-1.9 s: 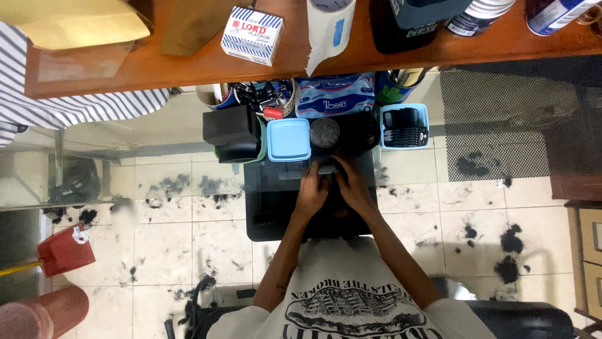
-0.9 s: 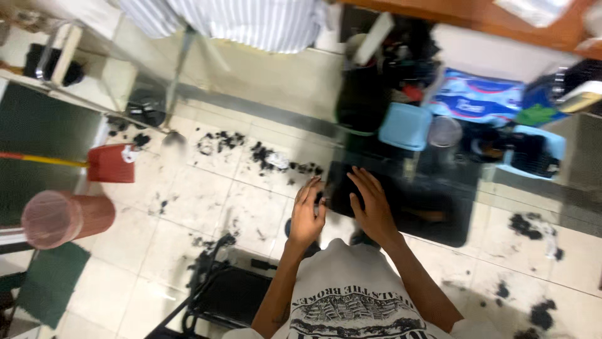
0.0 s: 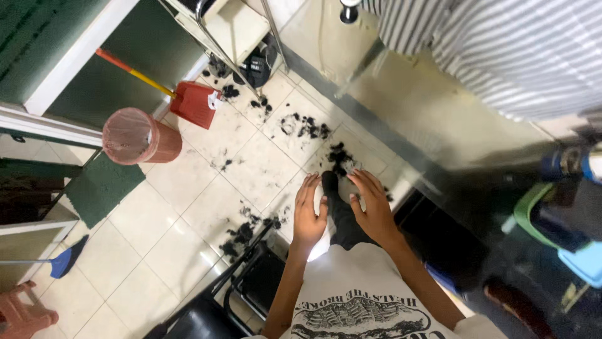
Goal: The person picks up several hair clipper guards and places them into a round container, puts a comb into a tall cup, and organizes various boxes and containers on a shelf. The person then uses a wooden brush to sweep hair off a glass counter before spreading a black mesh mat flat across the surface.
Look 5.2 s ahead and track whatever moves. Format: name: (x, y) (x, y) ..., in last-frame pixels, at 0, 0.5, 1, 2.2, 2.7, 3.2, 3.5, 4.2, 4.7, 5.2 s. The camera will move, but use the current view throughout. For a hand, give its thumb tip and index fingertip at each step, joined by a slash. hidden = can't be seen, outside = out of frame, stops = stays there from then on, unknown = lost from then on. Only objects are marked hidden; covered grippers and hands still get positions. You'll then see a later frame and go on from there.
round neck duster brush with white collar: (349, 10) (349, 10) (349, 10) (386, 105) (405, 212) (467, 333) outside outside outside outside
left hand: (323, 197)/(320, 176) (306, 138)/(301, 118) (319, 72)/(322, 52) (355, 108)/(367, 98) (367, 198)/(386, 191) (410, 279)/(434, 279) (464, 304)/(489, 301) (573, 301)/(589, 287) outside outside
right hand: (352, 194)/(349, 174) (342, 137)/(340, 116) (356, 75)/(376, 53) (353, 127)/(380, 123) (361, 203)/(393, 209) (404, 284)/(435, 293) (461, 311)/(494, 323) (567, 310)/(601, 316) outside outside

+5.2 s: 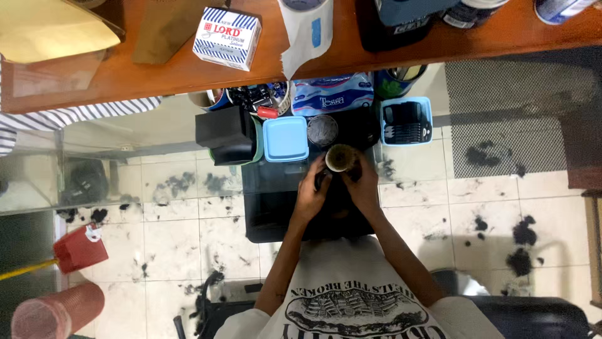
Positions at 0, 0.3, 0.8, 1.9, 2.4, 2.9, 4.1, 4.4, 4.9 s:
flat black rectangular box: (221, 127) (221, 127) (221, 127) (232, 130) (260, 139) (298, 140) (295, 137) stops
left hand: (331, 175)/(322, 153) (333, 174)/(327, 154) (301, 176)/(301, 165) (219, 154)/(208, 133) (237, 166)/(229, 140) (288, 170)/(275, 140) (300, 168)/(279, 139) (305, 166)/(275, 138) (304, 167)/(270, 134)
right hand: (340, 172)/(352, 150) (343, 171)/(353, 152) (341, 178)/(344, 174) (253, 146)/(262, 132) (288, 155)/(296, 148) (326, 152)/(328, 147) (320, 147)/(324, 140) stops

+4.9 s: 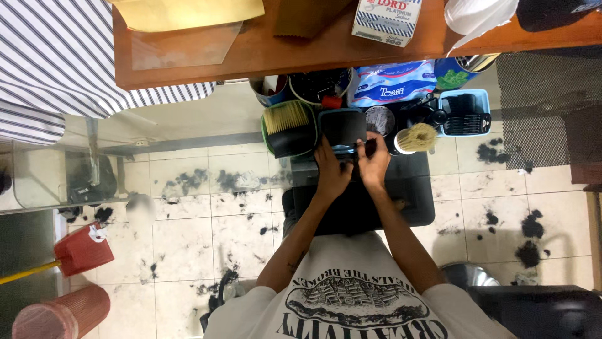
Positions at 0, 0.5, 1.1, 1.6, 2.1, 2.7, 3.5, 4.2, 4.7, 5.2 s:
wide neck brush with black handle: (289, 128) (289, 128) (298, 131) (295, 133) (295, 132) (336, 168) (350, 176) (355, 182) stops
left hand: (354, 158)/(322, 126) (341, 164)/(318, 137) (289, 167)/(277, 156) (282, 164)/(277, 156) (283, 166)/(283, 162) (323, 199)/(315, 172) (342, 176)/(337, 169) (342, 172)/(331, 159) (345, 169)/(330, 153) (350, 172)/(334, 156)
right hand: (360, 140)/(364, 136) (357, 152)/(372, 140) (313, 157)/(318, 138) (304, 161)/(308, 139) (302, 165)/(303, 145) (356, 188)/(356, 180) (357, 177)/(371, 156) (355, 183)/(373, 158) (355, 176)/(371, 155) (358, 175)/(374, 155)

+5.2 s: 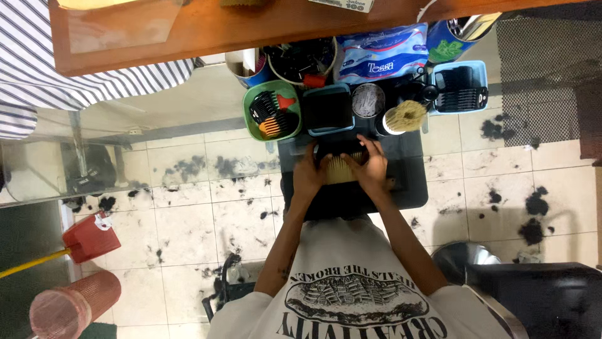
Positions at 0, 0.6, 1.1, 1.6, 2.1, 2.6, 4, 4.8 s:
wide neck brush with black handle: (339, 160) (349, 162) (336, 152) (333, 140) (330, 149) stops
long wooden brush: (376, 189) (376, 189) (376, 189) (376, 189) (376, 189) (376, 189) (351, 199) (342, 197)
left hand: (332, 153)/(316, 138) (322, 146)/(328, 151) (309, 137)/(318, 146) (311, 132)/(314, 131) (295, 150)/(301, 149) (273, 189)/(275, 192) (264, 213)/(264, 213) (280, 217)/(281, 216)
right hand: (342, 156)/(358, 135) (376, 149)/(360, 144) (358, 141)/(350, 140) (361, 133)/(349, 136) (361, 151)/(358, 155) (316, 175)/(309, 168) (356, 216)/(349, 191) (355, 219)/(355, 203)

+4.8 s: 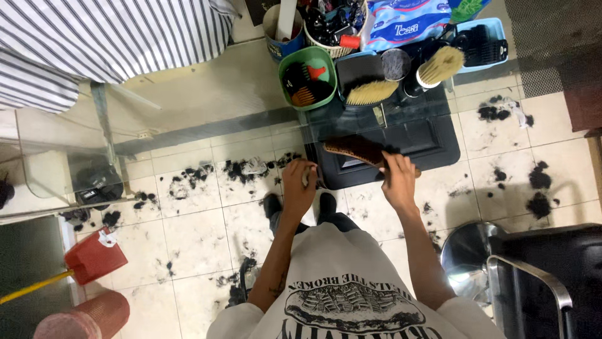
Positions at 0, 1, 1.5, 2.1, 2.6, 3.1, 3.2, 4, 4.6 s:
long wooden brush: (367, 153) (309, 131) (288, 108) (251, 76) (210, 102) (203, 134) (173, 142) (128, 160) (178, 105)
left hand: (315, 166)/(314, 166) (245, 160)/(246, 157) (220, 151)/(221, 147) (176, 128)/(173, 117) (138, 127)/(137, 119) (114, 171)/(121, 163) (105, 184)/(111, 172) (83, 189)/(82, 175) (78, 185)/(73, 173)
right hand: (384, 170)/(383, 153) (321, 166)/(322, 139) (303, 150)/(304, 118) (263, 114)/(267, 88) (230, 131)/(232, 109) (218, 166)/(221, 144) (195, 174)/(192, 150) (166, 184)/(154, 165) (194, 126)/(192, 107)

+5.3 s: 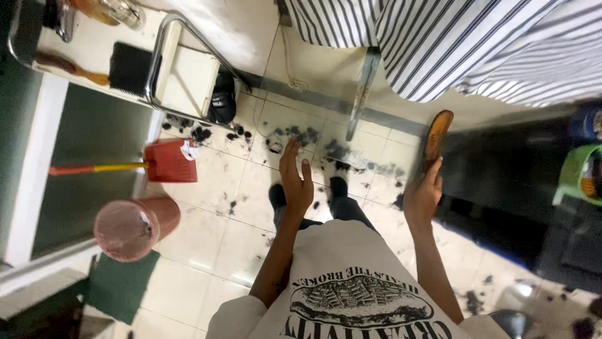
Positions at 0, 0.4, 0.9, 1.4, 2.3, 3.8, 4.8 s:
long wooden brush: (435, 141) (337, 135) (379, 133) (365, 91) (305, 104) (176, 123) (132, 76)
left hand: (306, 158)/(300, 142) (285, 158)/(285, 139) (278, 158)/(277, 139) (277, 150)/(269, 132) (263, 149)/(254, 132) (130, 160)/(126, 147) (103, 90)/(109, 81)
right hand: (421, 174)/(440, 156) (340, 164)/(349, 144) (371, 164)/(379, 147) (364, 121)/(374, 103) (320, 137)/(315, 119) (188, 147)/(192, 128) (128, 100)/(137, 86)

